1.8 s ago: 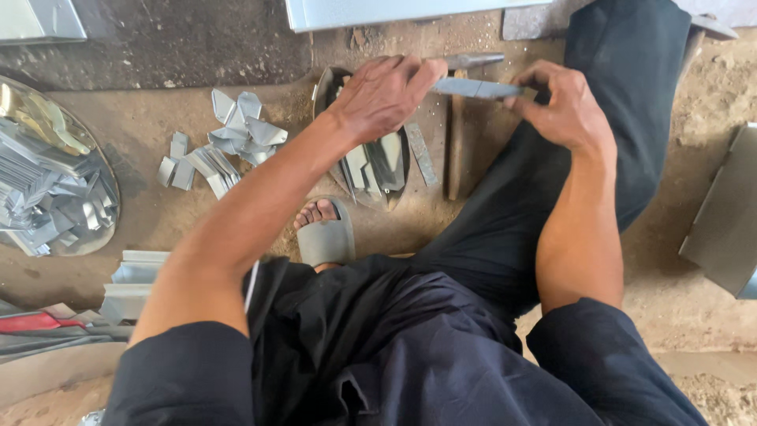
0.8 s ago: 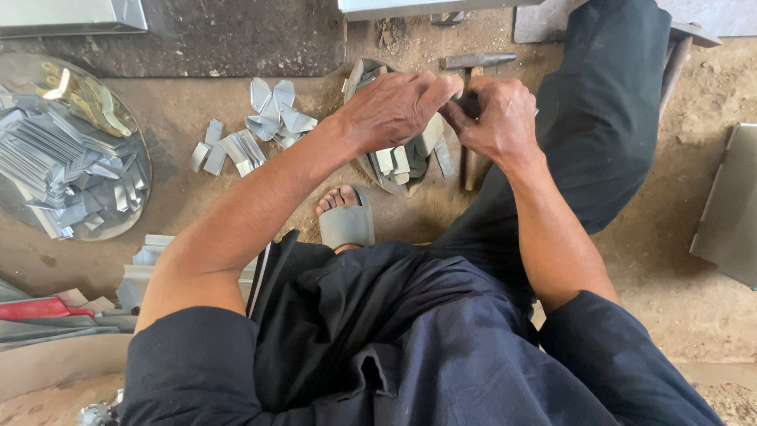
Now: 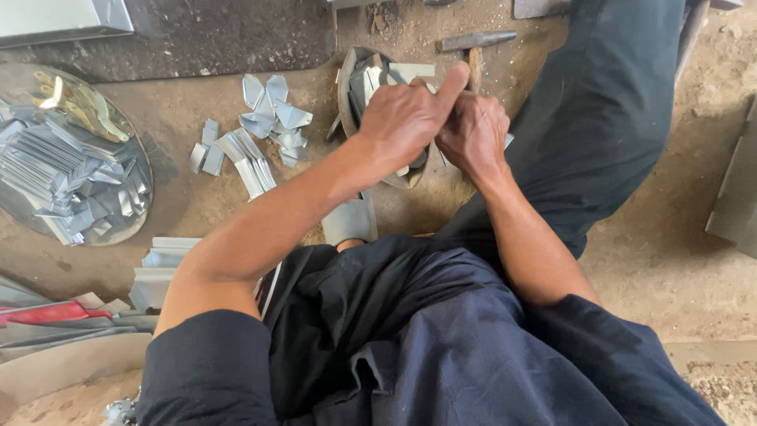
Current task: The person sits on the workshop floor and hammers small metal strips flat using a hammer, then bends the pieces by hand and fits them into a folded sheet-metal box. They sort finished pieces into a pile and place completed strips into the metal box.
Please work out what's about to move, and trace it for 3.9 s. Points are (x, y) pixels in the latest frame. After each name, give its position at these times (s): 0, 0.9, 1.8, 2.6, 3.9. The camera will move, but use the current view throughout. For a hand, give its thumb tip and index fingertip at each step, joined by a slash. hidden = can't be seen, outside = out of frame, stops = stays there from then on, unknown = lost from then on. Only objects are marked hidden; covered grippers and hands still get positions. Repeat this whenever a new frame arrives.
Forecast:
flat narrow metal strip: hidden (393, 169) (397, 167) (494, 115) (504, 37)
bowl of sheet-metal scraps: (384, 106) (384, 106) (384, 106) (393, 117) (267, 148)
left hand: (427, 106)/(452, 65) (367, 169)/(392, 171) (389, 152)/(387, 166) (361, 141)/(342, 97) (271, 196)/(217, 152)
right hand: (436, 108)/(450, 116) (424, 180)/(417, 184) (405, 180)/(409, 189) (468, 127)/(477, 139) (491, 73)/(506, 79)

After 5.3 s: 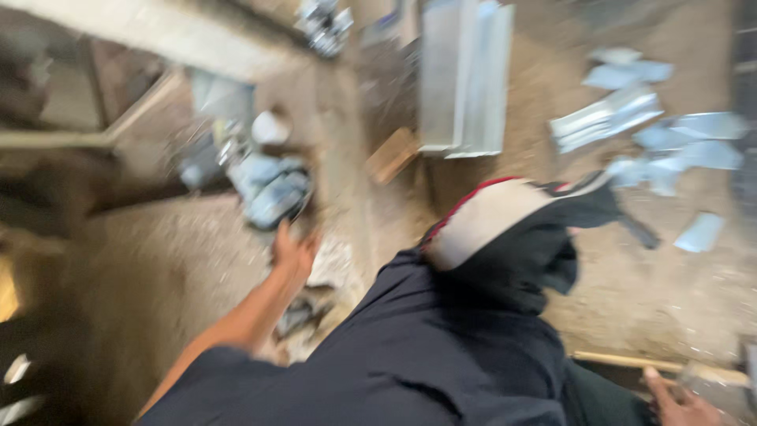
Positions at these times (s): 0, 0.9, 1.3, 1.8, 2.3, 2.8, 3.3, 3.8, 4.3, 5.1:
flat narrow metal strip: hidden (705, 419) (678, 411) (637, 380) hidden hidden hidden hidden hidden hidden
left hand: (288, 220)/(302, 222) (523, 235)/(526, 232) (645, 229)/(646, 226) outside outside outside outside outside outside outside
right hand: (660, 354)/(643, 370) (727, 414)/(719, 400) (708, 418)/(710, 409) (663, 378)/(657, 369) outside outside outside outside outside outside

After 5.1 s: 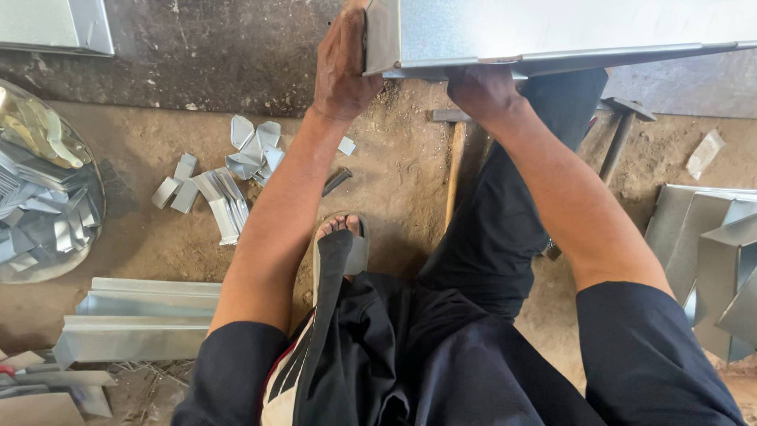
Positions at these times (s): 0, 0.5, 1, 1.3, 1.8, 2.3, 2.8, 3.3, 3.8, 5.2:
flat narrow metal strip: hidden hidden hidden (430, 119) (402, 165) (429, 152) hidden hidden hidden hidden
folded sheet-metal box: (550, 33) (557, 26) (543, 42) (543, 44) (474, 24) (460, 25) (536, 42) (506, 41) (487, 49) (505, 43)
left hand: (392, 34)/outside (399, 40)/outside (388, 40)/(376, 2) (381, 44)/outside outside (358, 2)/outside (377, 28)/(373, 3) (384, 45)/(386, 25) (383, 52)/(384, 15) (386, 45)/(387, 33)
right hand: (457, 56)/(445, 42) (463, 74)/(451, 64) (457, 68)/(448, 69) (462, 132)/(458, 127) (427, 174)/(429, 167) (451, 157)/(453, 163) (475, 96)/(473, 79) (406, 77)/(388, 62) (360, 89)/(355, 69) (459, 70)/(463, 57)

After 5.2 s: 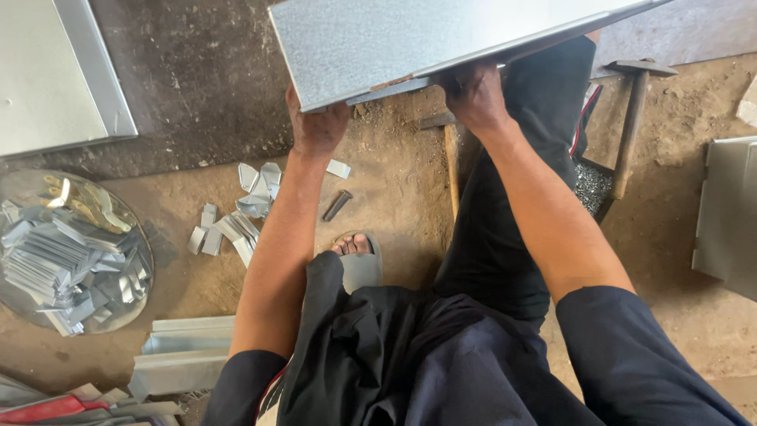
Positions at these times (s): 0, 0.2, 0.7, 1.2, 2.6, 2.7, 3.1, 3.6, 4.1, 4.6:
folded sheet-metal box: (450, 40) (444, 43) (430, 49) (472, 2) (424, 32) (426, 34) (428, 41) (423, 53) (417, 62) (430, 58)
hammer with light wooden handle: (452, 160) (452, 160) (452, 160) (452, 160) (452, 160) (452, 160) (449, 160) (446, 161) (475, 144) (454, 108)
left hand: (344, 70)/(343, 59) (335, 69)/(335, 65) (326, 65)/(323, 55) (342, 65)/(335, 50) outside outside/(311, 4) outside/(308, 1) (313, 26)/(316, 17) (319, 40)/(319, 26) (334, 47)/(329, 38)
right hand: (433, 72)/(433, 59) (454, 78)/(469, 53) (557, 201)/(564, 189) (575, 188)/(576, 188) (416, 72)/(415, 71) (416, 74)/(415, 72) (421, 84)/(425, 73) (439, 178)/(450, 173) (476, 165)/(466, 189) (457, 134)/(471, 164)

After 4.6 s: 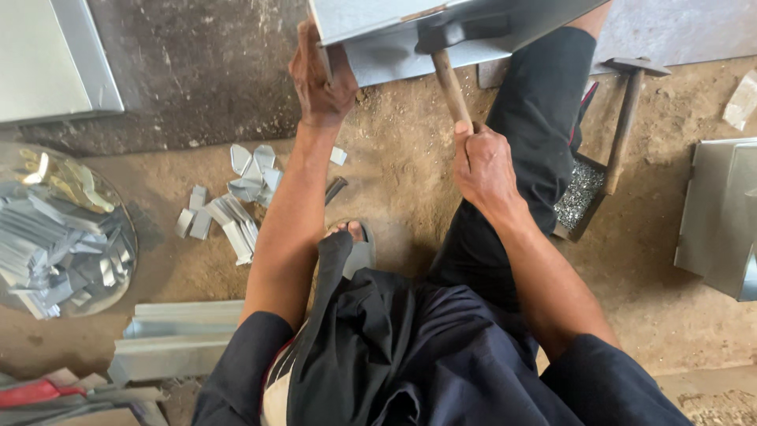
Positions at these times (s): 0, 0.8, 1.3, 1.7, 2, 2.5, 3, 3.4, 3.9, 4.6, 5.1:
flat narrow metal strip: (473, 28) (473, 28) (473, 28) (446, 62) (411, 115) (358, 195) (376, 187) stops
folded sheet-metal box: (444, 30) (444, 29) (455, 27) (482, 12) stops
hammer with light wooden handle: (455, 95) (484, 126) (422, 160) (422, 160) (422, 160) (422, 160) (422, 160) (422, 160) (409, 161) (442, 163) (455, 105)
small bent metal tab: hidden hidden hidden hidden hidden hidden hidden (226, 215) (310, 143) (413, 55) (411, 58)
left hand: (336, 25)/(331, 16) (343, 49)/(332, 25) (354, 42)/(326, 11) (354, 99)/(300, 42) (294, 128)/(262, 101) (177, 211)/(174, 211) (244, 246)/(226, 246) (254, 227)/(242, 214) (418, 86)/(410, 58) (401, 41)/(400, 43) (397, 48)/(399, 41)
right hand: (457, 121)/(469, 153) (483, 146)/(465, 161) (442, 141)/(448, 115) (461, 65)/(446, 57) (455, 87)/(453, 90) (379, 206)/(380, 205) (412, 193)/(413, 185) (425, 169)/(433, 158) (398, 181)/(422, 177) (433, 185)/(437, 197) (459, 131)/(456, 162)

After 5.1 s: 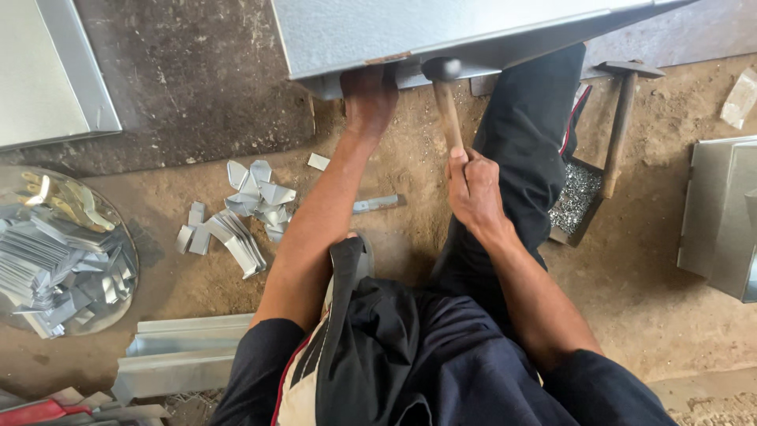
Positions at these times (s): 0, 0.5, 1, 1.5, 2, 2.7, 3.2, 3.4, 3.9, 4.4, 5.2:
flat narrow metal strip: (376, 204) (376, 204) (376, 204) (376, 204) (376, 204) (376, 204) (376, 204) (376, 204) (357, 207) (402, 155) hidden
folded sheet-metal box: (461, 35) (461, 35) (461, 35) (461, 35) (461, 35) (461, 35) (461, 35) (461, 35) (461, 35) (461, 35) (447, 49)
hammer with light wooden handle: (451, 124) (443, 110) (436, 114) (459, 125) (462, 144) (436, 131) (433, 179) stops
left hand: (389, 64)/(390, 56) (395, 58)/(396, 52) (397, 64)/(392, 58) (398, 50)/(395, 54) (384, 72)/(386, 50) (400, 49)/(394, 54) (327, 138)/(320, 132) (301, 146)/(286, 134) (302, 126)/(252, 88) (340, 116)/(263, 64) (327, 76)/(326, 60)
right hand: (457, 149)/(454, 180) (450, 147)/(452, 174) (450, 141)/(455, 171) (459, 144)/(459, 170) (466, 160)/(457, 170) (441, 150)/(449, 169) (416, 193)/(421, 201) (427, 192)/(432, 173) (375, 214)/(370, 213) (401, 174)/(396, 171) (445, 87)/(441, 78)

